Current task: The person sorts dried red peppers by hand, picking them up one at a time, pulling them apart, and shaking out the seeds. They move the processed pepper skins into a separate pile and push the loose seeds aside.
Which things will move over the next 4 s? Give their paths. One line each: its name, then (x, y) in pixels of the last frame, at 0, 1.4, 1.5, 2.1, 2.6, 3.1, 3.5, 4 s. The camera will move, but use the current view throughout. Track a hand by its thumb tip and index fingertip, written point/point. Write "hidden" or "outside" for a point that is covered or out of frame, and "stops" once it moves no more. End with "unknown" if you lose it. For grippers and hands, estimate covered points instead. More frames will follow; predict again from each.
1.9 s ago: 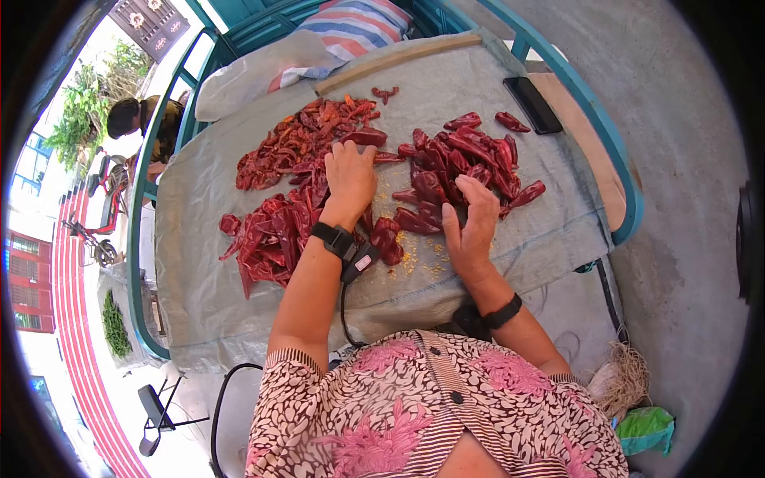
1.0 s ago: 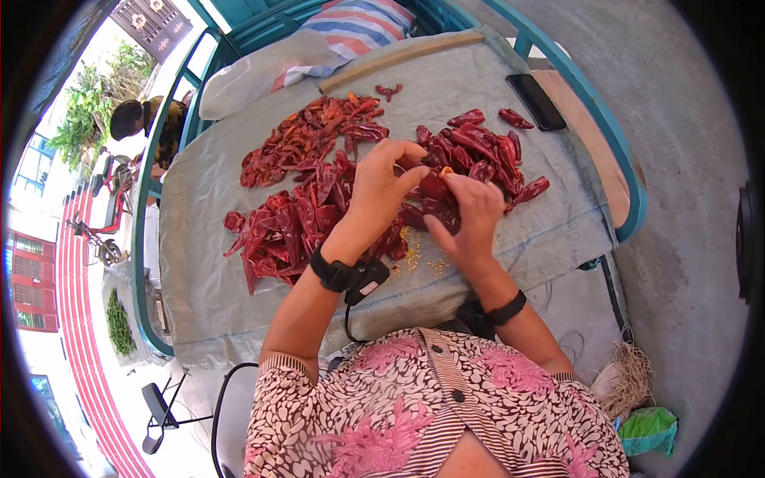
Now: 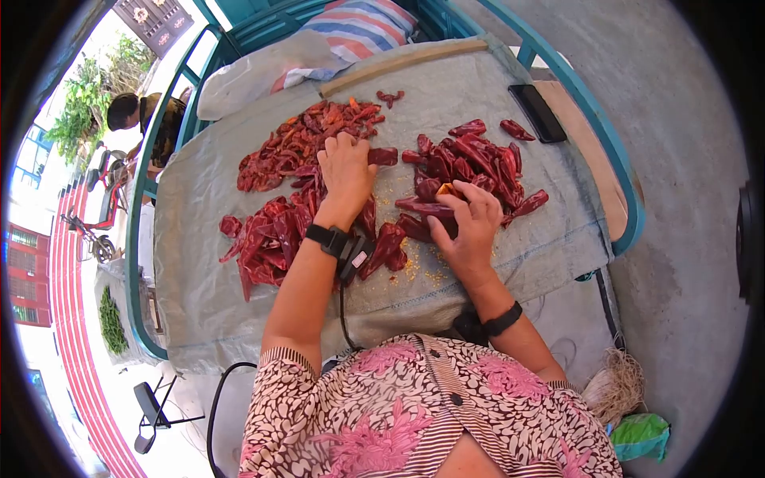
stubby dark red pepper: (381, 157) (380, 174) (393, 171) (427, 193) stops
dark red dried pepper: (368, 217) (368, 217) (368, 217) (373, 221) (383, 155) stops
broad dried red pepper: (384, 246) (384, 246) (384, 246) (384, 246) (397, 240) (395, 203) stops
left hand: (371, 168)/(368, 147) (367, 181)/(365, 163) (387, 183)/(378, 164) (374, 210)/(375, 191) (391, 245)/(389, 224) (391, 194)/(381, 164) (368, 193)/(370, 171) (361, 190)/(361, 179)
right hand: (437, 220)/(448, 189) (459, 213)/(459, 195) (457, 215)/(459, 196) (452, 217)/(454, 198) (453, 215)/(454, 197) (435, 233)/(449, 203) (439, 226)/(444, 205) (440, 226)/(442, 206)

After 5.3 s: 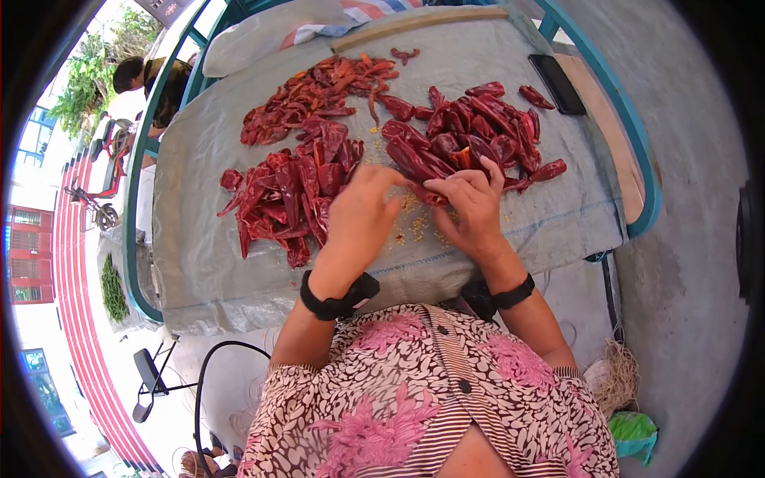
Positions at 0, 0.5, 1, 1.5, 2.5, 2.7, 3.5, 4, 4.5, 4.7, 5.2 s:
plump dried red pepper: hidden (441, 174) (421, 186) (368, 212) hidden hidden hidden hidden hidden hidden hidden
left hand: (397, 201)/(398, 182) (334, 183)/(326, 163) (397, 203)/(396, 181) (357, 199)/(343, 182) (349, 166)/(341, 159) (350, 162)/(341, 155) (371, 164)/(361, 154) (342, 152)/(327, 138) (377, 162)/(371, 153) (343, 154)/(341, 138) (313, 140)/(310, 123)
right hand: (436, 202)/(431, 182) (459, 167)/(484, 148) (427, 208)/(432, 170) (442, 195)/(446, 169) (391, 176)/(375, 147) (374, 168)/(357, 147) (383, 160)/(368, 140) (416, 134)/(408, 112) (396, 154)/(372, 134) (407, 155)/(386, 135) (419, 141)/(404, 113)

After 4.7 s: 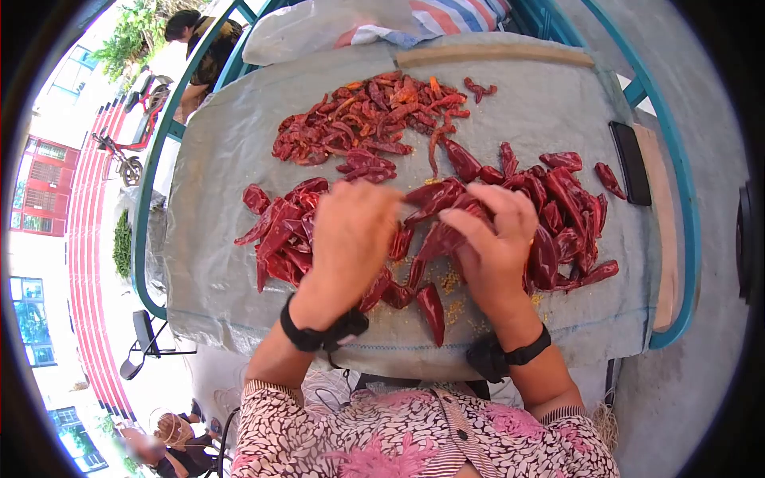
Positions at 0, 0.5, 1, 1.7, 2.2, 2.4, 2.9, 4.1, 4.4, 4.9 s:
tapered dried red pepper: hidden hidden hidden hidden hidden hidden hidden (427, 219) (412, 229) (412, 229)
left hand: (392, 215)/(392, 197) (357, 177)/(357, 154) (419, 234)/(433, 216) (392, 193)/(388, 163) (393, 204)/(391, 180) (411, 229)/(410, 193) (396, 239)/(399, 226) (388, 201)/(371, 192) (381, 213)/(376, 202) (387, 211)/(383, 200)
right hand: (464, 233)/(448, 212) (483, 225)/(477, 195) (444, 234)/(442, 214) (475, 218)/(481, 199) (425, 259)/(417, 244) (428, 245)/(418, 225) (481, 201)/(487, 178) (437, 260)/(421, 227) (471, 206)/(479, 174) (451, 226)/(442, 210)

